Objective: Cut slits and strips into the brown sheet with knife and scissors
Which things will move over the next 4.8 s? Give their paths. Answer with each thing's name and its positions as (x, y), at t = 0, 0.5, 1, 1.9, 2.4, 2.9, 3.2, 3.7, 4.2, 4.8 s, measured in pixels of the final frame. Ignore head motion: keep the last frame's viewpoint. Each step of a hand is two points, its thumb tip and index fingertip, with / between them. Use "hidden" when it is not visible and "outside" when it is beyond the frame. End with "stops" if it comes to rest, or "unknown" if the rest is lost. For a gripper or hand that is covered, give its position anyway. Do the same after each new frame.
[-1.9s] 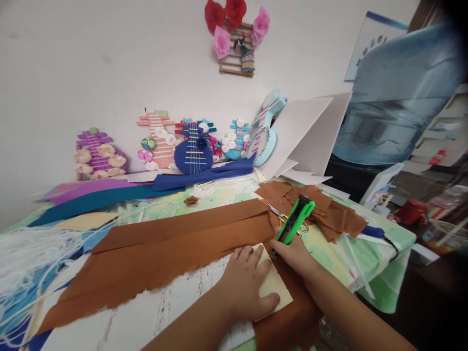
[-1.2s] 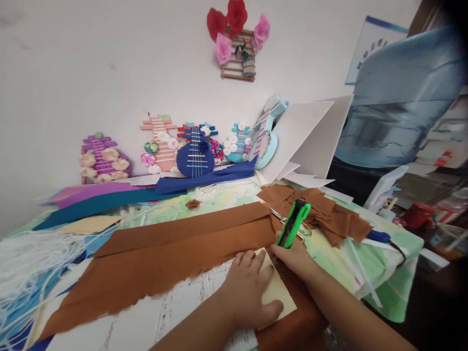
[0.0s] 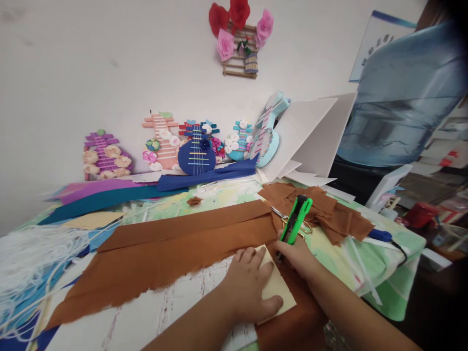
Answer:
green and black utility knife: (294, 223) (286, 225) (329, 252) (332, 269) (327, 278) (331, 266) (325, 266) (328, 262) (324, 259) (329, 258)
right hand: (278, 245)/(284, 247) (272, 246)/(276, 250) (286, 253)/(287, 258) (285, 262)/(290, 268) (281, 267)/(291, 273) (282, 262)/(291, 267) (281, 263)/(289, 267) (282, 260)/(289, 264) (281, 259)/(290, 263) (284, 260)/(293, 267)

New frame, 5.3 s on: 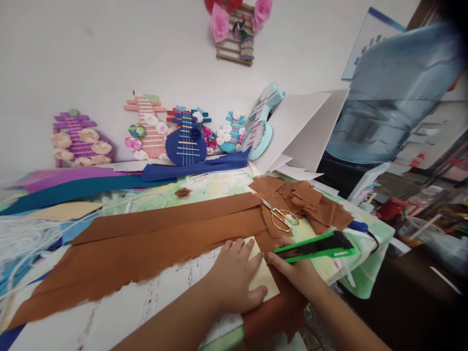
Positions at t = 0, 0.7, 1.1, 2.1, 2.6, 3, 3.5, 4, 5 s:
green and black utility knife: (312, 248) (318, 247) (308, 249) (317, 248) (321, 250) (311, 253) (317, 249) (322, 251) (314, 253)
left hand: (267, 292)/(262, 257) (266, 293)/(263, 256) (265, 292)/(263, 256) (267, 289)/(261, 256) (269, 291)/(262, 256) (269, 291)/(262, 255) (268, 290)/(262, 256) (273, 303)/(262, 255) (273, 296)/(262, 255)
right hand: (269, 253)/(279, 258) (273, 253)/(281, 259) (269, 256)/(280, 262) (276, 258)/(284, 263) (277, 257)/(284, 262) (271, 259)/(283, 267) (275, 260)/(287, 268) (278, 262)/(289, 270) (274, 269)/(289, 275)

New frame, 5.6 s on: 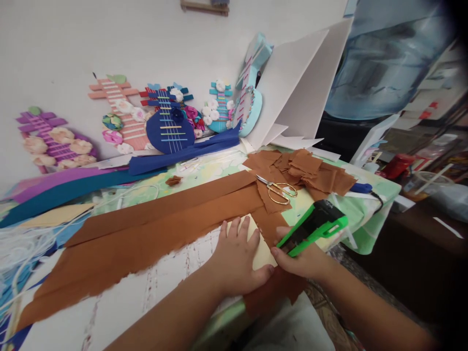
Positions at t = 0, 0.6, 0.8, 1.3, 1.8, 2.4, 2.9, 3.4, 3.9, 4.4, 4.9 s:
green and black utility knife: (311, 229) (320, 224) (309, 224) (327, 230) (318, 222) (311, 222) (308, 218) (310, 226) (309, 221) stops

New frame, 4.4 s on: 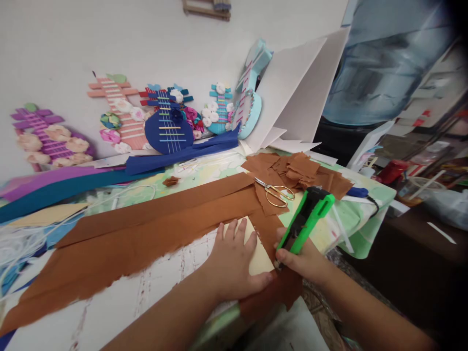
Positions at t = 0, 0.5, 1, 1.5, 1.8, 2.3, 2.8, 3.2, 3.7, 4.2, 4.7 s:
green and black utility knife: (303, 223) (303, 224) (307, 229) (317, 233) (311, 230) (294, 232) (314, 220) (327, 219) (311, 188) (301, 191) (301, 191)
pale yellow card template: (249, 253) (249, 253) (249, 253) (249, 253) (249, 253) (249, 253) (243, 259) (196, 277) outside stops
gold-handled scissors: (273, 190) (273, 190) (273, 190) (273, 190) (273, 190) (273, 190) (273, 190) (273, 190) (273, 190) (271, 190) (287, 181)
right hand: (273, 251)/(285, 254) (271, 251)/(284, 255) (271, 255)/(283, 258) (278, 258)/(285, 262) (281, 249)/(283, 258) (286, 246)/(286, 256) (299, 217)/(291, 230) (307, 216)/(295, 233) (307, 200)/(323, 204) (277, 197)/(282, 195) (285, 186)/(294, 195)

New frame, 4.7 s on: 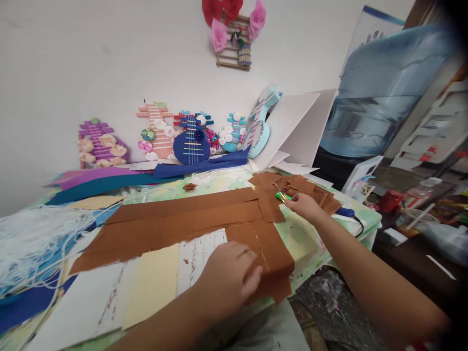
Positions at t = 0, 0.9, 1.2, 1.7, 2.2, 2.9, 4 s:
gold-handled scissors: (285, 195) (226, 185) (227, 182) (253, 213) (295, 225) (286, 258) hidden
left hand: (258, 266)/(258, 267) (228, 181)/(232, 182) (232, 179)/(232, 180) (254, 199)/(261, 205) (253, 204)/(259, 218) (261, 279)/(260, 255) (259, 280)/(263, 258)
right hand: (283, 199)/(291, 207) outside/(165, 320) (195, 325)/(181, 275) (265, 225)/(253, 214) (289, 224)/(280, 214) (316, 235)/(288, 235) unknown

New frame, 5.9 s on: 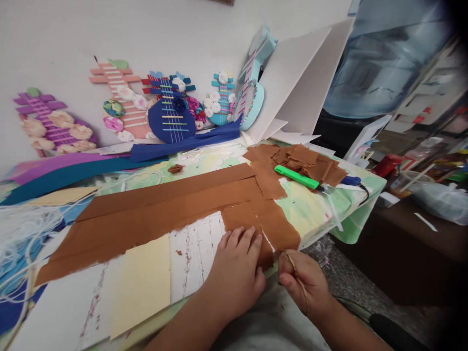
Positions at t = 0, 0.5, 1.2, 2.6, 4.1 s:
gold-handled scissors: (292, 272) (259, 225) (235, 190) (284, 261) (251, 177)
left hand: (260, 267)/(262, 237) (260, 258)/(263, 246) (276, 238)/(249, 212) (295, 284)/(296, 279) (254, 270)/(250, 243)

